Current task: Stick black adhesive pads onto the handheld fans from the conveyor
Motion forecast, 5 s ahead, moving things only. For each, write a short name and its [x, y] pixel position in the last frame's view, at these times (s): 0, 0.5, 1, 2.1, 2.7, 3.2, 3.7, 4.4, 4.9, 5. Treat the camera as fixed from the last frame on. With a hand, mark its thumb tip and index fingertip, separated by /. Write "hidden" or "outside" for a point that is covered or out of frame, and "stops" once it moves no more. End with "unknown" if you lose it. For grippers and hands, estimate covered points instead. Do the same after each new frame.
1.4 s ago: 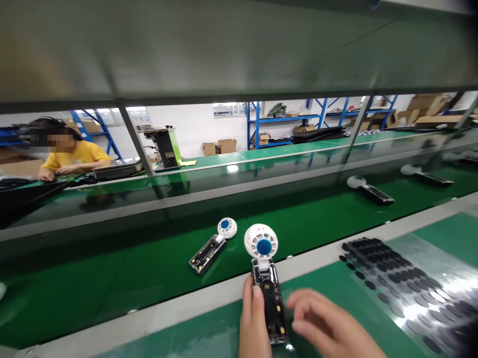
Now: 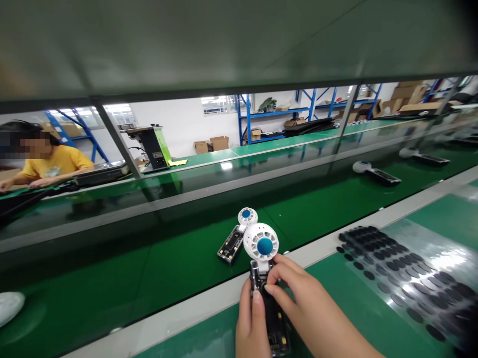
handheld fan with white head and black handle: [266, 281] [267, 282] [301, 205] [308, 208] stops
handheld fan with white head and black handle: [237, 235] [237, 235] [237, 235] [250, 308] [250, 308] [253, 309] [259, 310] [257, 310] [257, 307] [260, 306]
left hand: [254, 290]/[252, 277] [257, 288]/[253, 278] [242, 281]/[243, 273] [235, 282]/[260, 298] [234, 283]/[261, 298] [240, 281]/[269, 303] [248, 281]/[258, 274] [244, 281]/[259, 276] stops
right hand: [273, 283]/[273, 294] [265, 285]/[257, 272] [298, 202]/[302, 196] unknown

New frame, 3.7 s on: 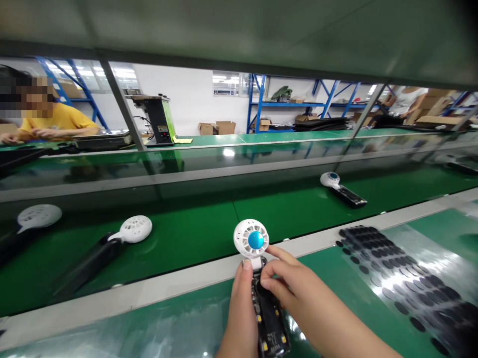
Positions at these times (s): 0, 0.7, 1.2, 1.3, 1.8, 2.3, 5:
handheld fan with white head and black handle: [261, 283] [260, 283] [258, 282] [262, 281] [265, 262] [279, 201] [411, 193]
handheld fan with white head and black handle: [105, 253] [105, 253] [105, 253] [105, 253] [105, 253] [185, 229] [231, 251]
left hand: [251, 257]/[260, 253] [247, 257]/[261, 255] [245, 258]/[259, 254] [247, 260]/[259, 253] [262, 260]/[247, 247] [182, 233]/[172, 224] [226, 248]/[228, 239]
right hand: [267, 277]/[269, 295] [265, 282]/[266, 295] [266, 283]/[259, 259] [263, 289]/[255, 258] [268, 255]/[264, 247] [277, 193]/[278, 188] unknown

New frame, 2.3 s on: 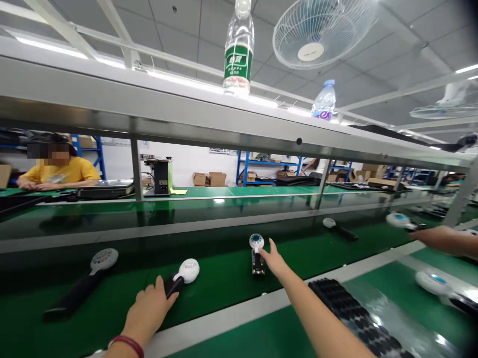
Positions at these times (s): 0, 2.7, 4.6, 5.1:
handheld fan with white head and black handle: [257, 255] [310, 250] stops
handheld fan with white head and black handle: [178, 281] [216, 293] [260, 324] [262, 321]
left hand: [172, 287]/[163, 279] [212, 298]/[213, 291] unknown

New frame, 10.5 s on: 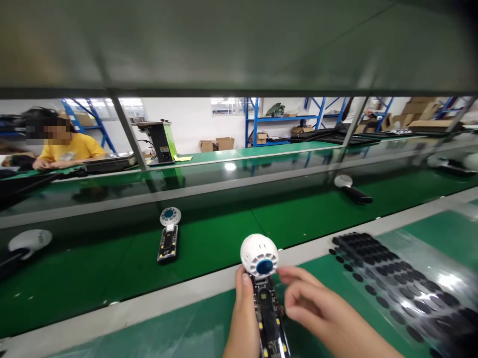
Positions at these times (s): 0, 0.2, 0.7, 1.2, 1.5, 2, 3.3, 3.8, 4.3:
handheld fan with white head and black handle: [264, 293] [271, 297] [268, 298] [265, 298] [264, 296] [264, 295] [335, 192] stops
handheld fan with white head and black handle: [169, 235] [169, 235] [169, 235] [169, 235] [169, 235] [169, 235] [240, 244] [258, 290] hidden
left hand: [245, 271]/[253, 265] [247, 270]/[252, 260] [251, 273]/[255, 263] [249, 271]/[255, 264] [248, 271]/[255, 265] [246, 271]/[253, 265] [236, 262]/[247, 255] [248, 265]/[255, 258] unknown
right hand: [292, 310]/[294, 318] [269, 286]/[271, 295] [271, 288]/[274, 299] [271, 289]/[270, 298] [270, 293]/[272, 302] [268, 291]/[268, 300] [261, 268]/[257, 244] unknown

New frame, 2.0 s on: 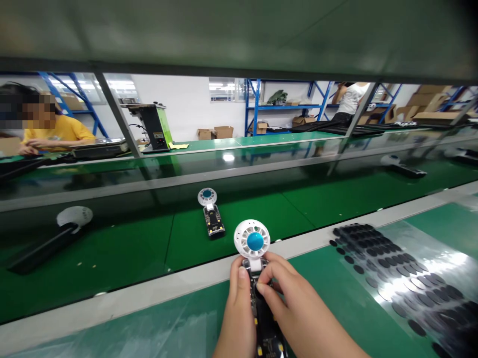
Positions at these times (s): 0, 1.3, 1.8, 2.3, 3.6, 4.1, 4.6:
handheld fan with white head and black handle: [259, 283] [336, 182] stops
handheld fan with white head and black handle: [211, 212] [237, 235] [255, 285] hidden [260, 287] [271, 292] [316, 196]
handheld fan with white head and black handle: [52, 239] [52, 239] [52, 239] [52, 239] [52, 239] [52, 239] [188, 201]
left hand: [242, 263]/[249, 256] [231, 254]/[243, 246] [244, 256]/[251, 249] unknown
right hand: [264, 284]/[265, 294] [258, 259]/[254, 234] unknown

